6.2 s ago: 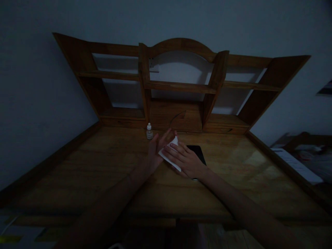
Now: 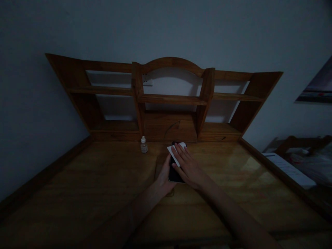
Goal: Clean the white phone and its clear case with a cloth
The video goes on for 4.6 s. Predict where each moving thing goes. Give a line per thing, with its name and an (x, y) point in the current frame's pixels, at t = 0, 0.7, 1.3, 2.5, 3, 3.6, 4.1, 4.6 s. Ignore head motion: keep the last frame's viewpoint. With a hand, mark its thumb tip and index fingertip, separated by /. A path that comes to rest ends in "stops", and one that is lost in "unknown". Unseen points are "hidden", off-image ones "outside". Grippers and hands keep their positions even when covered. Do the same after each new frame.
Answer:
white phone with black screen: (177, 165) (171, 155) (178, 166) (173, 159) (171, 157) (169, 156) (168, 155) (171, 153)
white cloth: (176, 153) (168, 162) (178, 152) (177, 154) (173, 160) (168, 172) (175, 169) (171, 166)
left hand: (173, 153)/(183, 154) (165, 149)/(177, 151) (171, 150)/(182, 153) (167, 151)/(176, 151) (165, 150)/(173, 150) (164, 150)/(177, 150) (162, 149)/(173, 148) (165, 149)/(178, 151)
right hand: (174, 166)/(172, 148) (168, 179)/(162, 161) (176, 161)/(176, 144) (177, 162)/(173, 149) (176, 168)/(169, 156) (172, 183)/(162, 172) (180, 174)/(171, 170) (174, 178)/(165, 165)

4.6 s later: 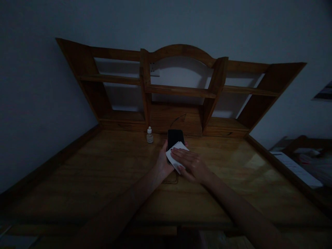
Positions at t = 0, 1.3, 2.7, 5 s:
white phone with black screen: (176, 145) (182, 147) (187, 152) (182, 142)
white cloth: (176, 156) (187, 142) (183, 147) (175, 152)
right hand: (179, 167)/(171, 155) (189, 149)/(185, 136) (185, 157)/(178, 143) (177, 163)/(170, 150)

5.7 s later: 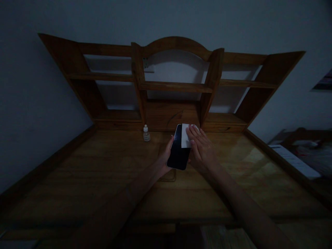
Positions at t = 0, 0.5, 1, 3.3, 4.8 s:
white phone with black screen: (180, 147) (175, 144) hidden (168, 142) (177, 149)
white cloth: (187, 136) (177, 144) (175, 151) (171, 156) (176, 145)
left hand: (175, 137)/(187, 139) (169, 134)/(181, 135) unknown
right hand: (193, 143)/(187, 129) (182, 154)/(174, 142) (180, 164)/(169, 154) (175, 167)/(166, 154) (177, 153)/(173, 140)

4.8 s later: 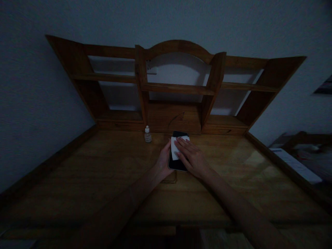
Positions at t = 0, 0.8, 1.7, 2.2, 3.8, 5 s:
white cloth: (178, 147) (178, 147) (178, 148) (178, 148) (173, 156) (177, 154)
right hand: (179, 155)/(174, 142) (178, 155)/(174, 142) (178, 155)/(174, 142) (178, 156)/(173, 142) (175, 163)/(167, 152) (179, 159)/(172, 149)

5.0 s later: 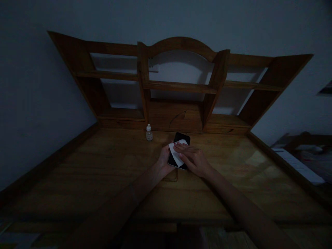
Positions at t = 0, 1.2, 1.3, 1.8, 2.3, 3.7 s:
white cloth: (178, 152) (185, 141) (185, 141) (182, 144) (179, 150) (186, 141)
right hand: (180, 157)/(173, 147) (187, 145)/(182, 137) (188, 144)/(183, 136) (184, 148)/(180, 140) (182, 154)/(175, 145) (188, 146)/(183, 135)

